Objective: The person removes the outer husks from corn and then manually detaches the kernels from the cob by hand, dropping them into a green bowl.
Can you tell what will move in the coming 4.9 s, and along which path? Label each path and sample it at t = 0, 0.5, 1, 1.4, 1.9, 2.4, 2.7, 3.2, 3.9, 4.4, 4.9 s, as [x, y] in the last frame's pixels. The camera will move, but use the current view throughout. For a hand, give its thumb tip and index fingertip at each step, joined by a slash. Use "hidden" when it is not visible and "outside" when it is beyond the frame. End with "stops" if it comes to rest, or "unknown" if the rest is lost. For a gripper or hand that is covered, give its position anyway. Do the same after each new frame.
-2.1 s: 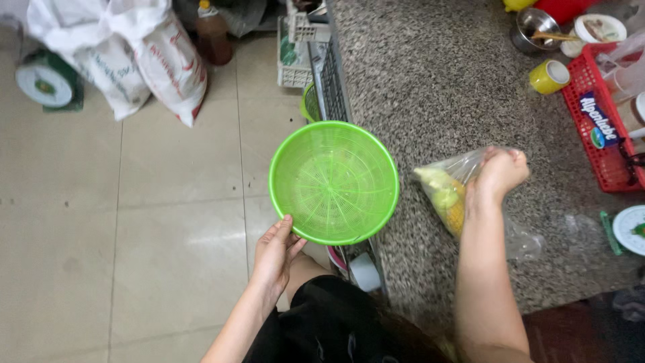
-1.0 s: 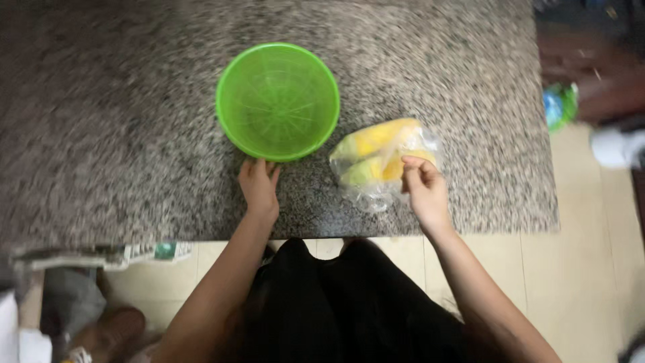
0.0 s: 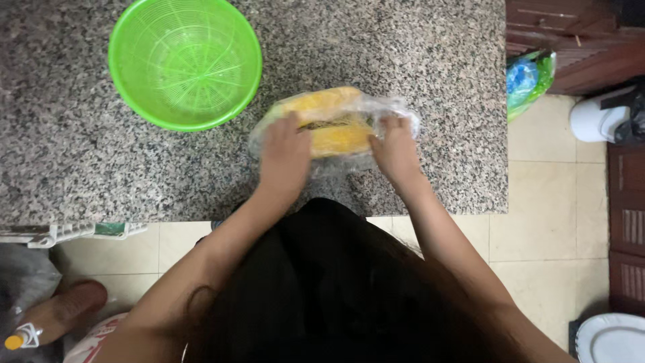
clear plastic bag: [335, 131] [327, 137] [328, 135] [329, 134] [336, 133] [335, 137] [335, 136] [337, 148] [336, 146] [337, 152] [320, 152]
yellow corn cob: [328, 141] [314, 141] [322, 141] [320, 144] [320, 144] [320, 148] [322, 151] [319, 150] [309, 142] [306, 139] [315, 139]
left hand: [304, 146]/[301, 138] [297, 156]/[296, 136] [313, 151]/[316, 127] [310, 146]/[315, 133] [305, 148]/[311, 130] [303, 150]/[316, 131] [306, 176]/[302, 140] [315, 174]/[304, 141] [321, 165]/[309, 125] [316, 160]/[306, 120] [325, 159]/[303, 120]
right hand: [371, 139]/[383, 122] [328, 140]/[341, 125] [338, 127]/[347, 133] [340, 128]/[345, 118] [353, 120]/[350, 107] [355, 137]/[355, 134] [372, 128]/[372, 131] [363, 114]/[350, 121] [364, 136]/[365, 127] [359, 137]/[363, 125] [328, 154]/[331, 141]

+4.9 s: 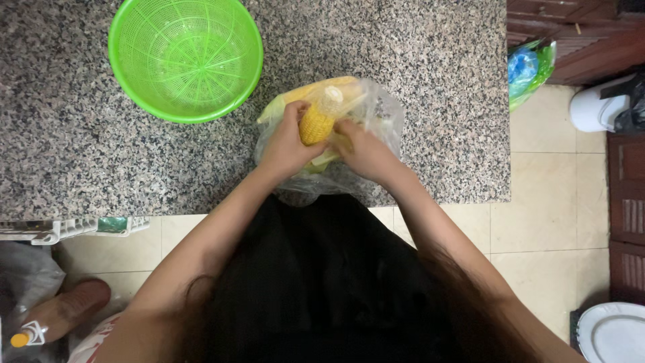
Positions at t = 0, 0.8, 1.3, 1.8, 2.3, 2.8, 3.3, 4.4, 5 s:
yellow corn cob: [317, 123] [339, 133] [340, 138] [339, 142] [348, 147] [356, 149] [353, 150] [294, 134] [283, 155]
pale green corn husk: [328, 154] [342, 157] [338, 163] [348, 159] [338, 113] [338, 121] [336, 119] [355, 119] [356, 131]
left hand: [328, 144]/[305, 104] [350, 133]/[341, 113] [344, 109]/[347, 108] [304, 107]/[307, 112] [350, 118]/[349, 128] [319, 158]/[330, 127] [335, 182]/[330, 139] [310, 139]/[301, 121] [287, 176]/[256, 118]
right hand: [331, 139]/[333, 126] [375, 97]/[356, 86] [364, 109]/[353, 98] [373, 110]/[373, 108] [380, 123]/[383, 99] [417, 106]/[407, 107] [419, 101]/[405, 108] [323, 180]/[313, 125] [321, 171]/[319, 133]

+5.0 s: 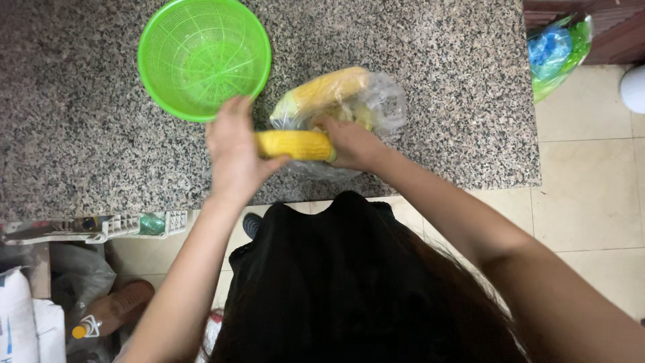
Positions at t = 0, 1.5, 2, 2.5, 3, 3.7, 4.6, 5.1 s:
yellow corn cob: [282, 144] [259, 132] [266, 139] [268, 136] [268, 148] [283, 154] [283, 147] [288, 148]
pale green corn husk: [353, 121] [325, 129] [320, 125] [355, 125] [351, 115] stops
left hand: [284, 162]/[252, 108] [276, 150]/[282, 130] [285, 153]/[273, 118] [286, 148]/[266, 117] [297, 151]/[287, 114] [305, 142]/[306, 131] [302, 137]/[304, 126] [311, 154]/[310, 121]
right hand: [320, 160]/[318, 125] [323, 129]/[319, 117] [318, 138]/[321, 118] [318, 138]/[321, 134] [311, 125]/[312, 123] [323, 136]/[326, 132] [326, 139]/[329, 131] [343, 132]/[343, 132]

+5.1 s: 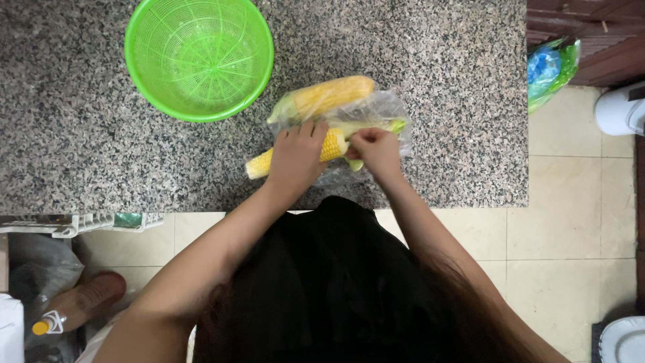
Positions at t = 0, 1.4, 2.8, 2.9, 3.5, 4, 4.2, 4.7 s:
yellow corn cob: [296, 154] [292, 153] [283, 153] [282, 153] [280, 152] [279, 150] [281, 148] [294, 147]
left hand: [319, 162]/[322, 127] [316, 168]/[304, 142] [312, 162]/[305, 130] [311, 162]/[305, 129] [308, 162]/[305, 130] [304, 161]/[306, 128] [304, 159]/[309, 126] [321, 159]/[314, 120]
right hand: [352, 137]/[351, 138] [328, 149]/[329, 140] [328, 142]/[329, 134] [328, 142]/[329, 134] [331, 140]/[334, 137] [329, 144]/[332, 140] [333, 145]/[336, 146] [347, 138]/[344, 134]

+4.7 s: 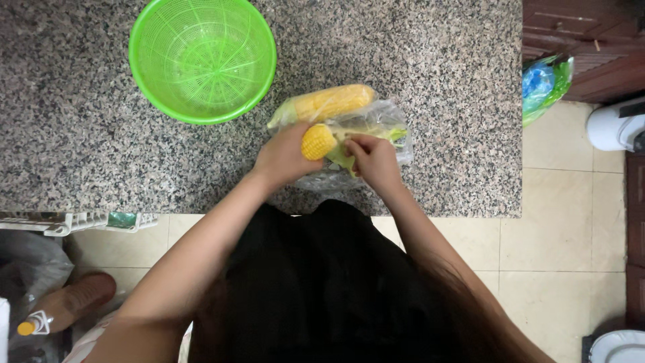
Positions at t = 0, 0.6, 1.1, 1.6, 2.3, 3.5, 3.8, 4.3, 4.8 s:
left hand: [321, 164]/[316, 125] [323, 165]/[309, 144] [322, 163]/[314, 140] [319, 168]/[315, 148] [318, 166]/[315, 147] [318, 167]/[315, 148] [321, 161]/[314, 138] [320, 162]/[312, 141] [322, 164]/[318, 140]
right hand: [348, 144]/[345, 140] [335, 150]/[334, 136] [335, 150]/[334, 139] [335, 153]/[337, 147] [337, 153]/[337, 147] [335, 149]/[336, 148] [336, 145]/[339, 139] [340, 145]/[338, 144] [342, 143]/[343, 145]

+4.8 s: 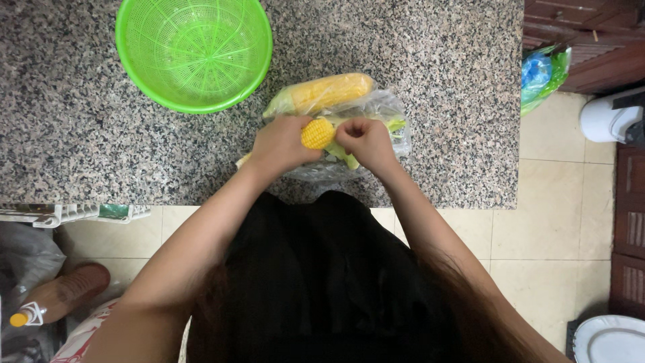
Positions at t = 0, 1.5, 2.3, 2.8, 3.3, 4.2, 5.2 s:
yellow corn cob: [287, 145] [294, 153] [292, 157] [293, 155] [299, 157] [294, 159] [291, 156]
left hand: [319, 156]/[314, 131] [323, 147]/[319, 138] [303, 126]/[313, 137] [315, 134]/[315, 140] [312, 131]/[321, 139] [322, 146]/[323, 136] [316, 164]/[321, 144]
right hand: [339, 134]/[340, 136] [339, 132]/[341, 131] [342, 135]/[344, 129] [335, 137]/[335, 125] [348, 137]/[350, 135] [339, 130]/[335, 134] [334, 160]/[337, 151]

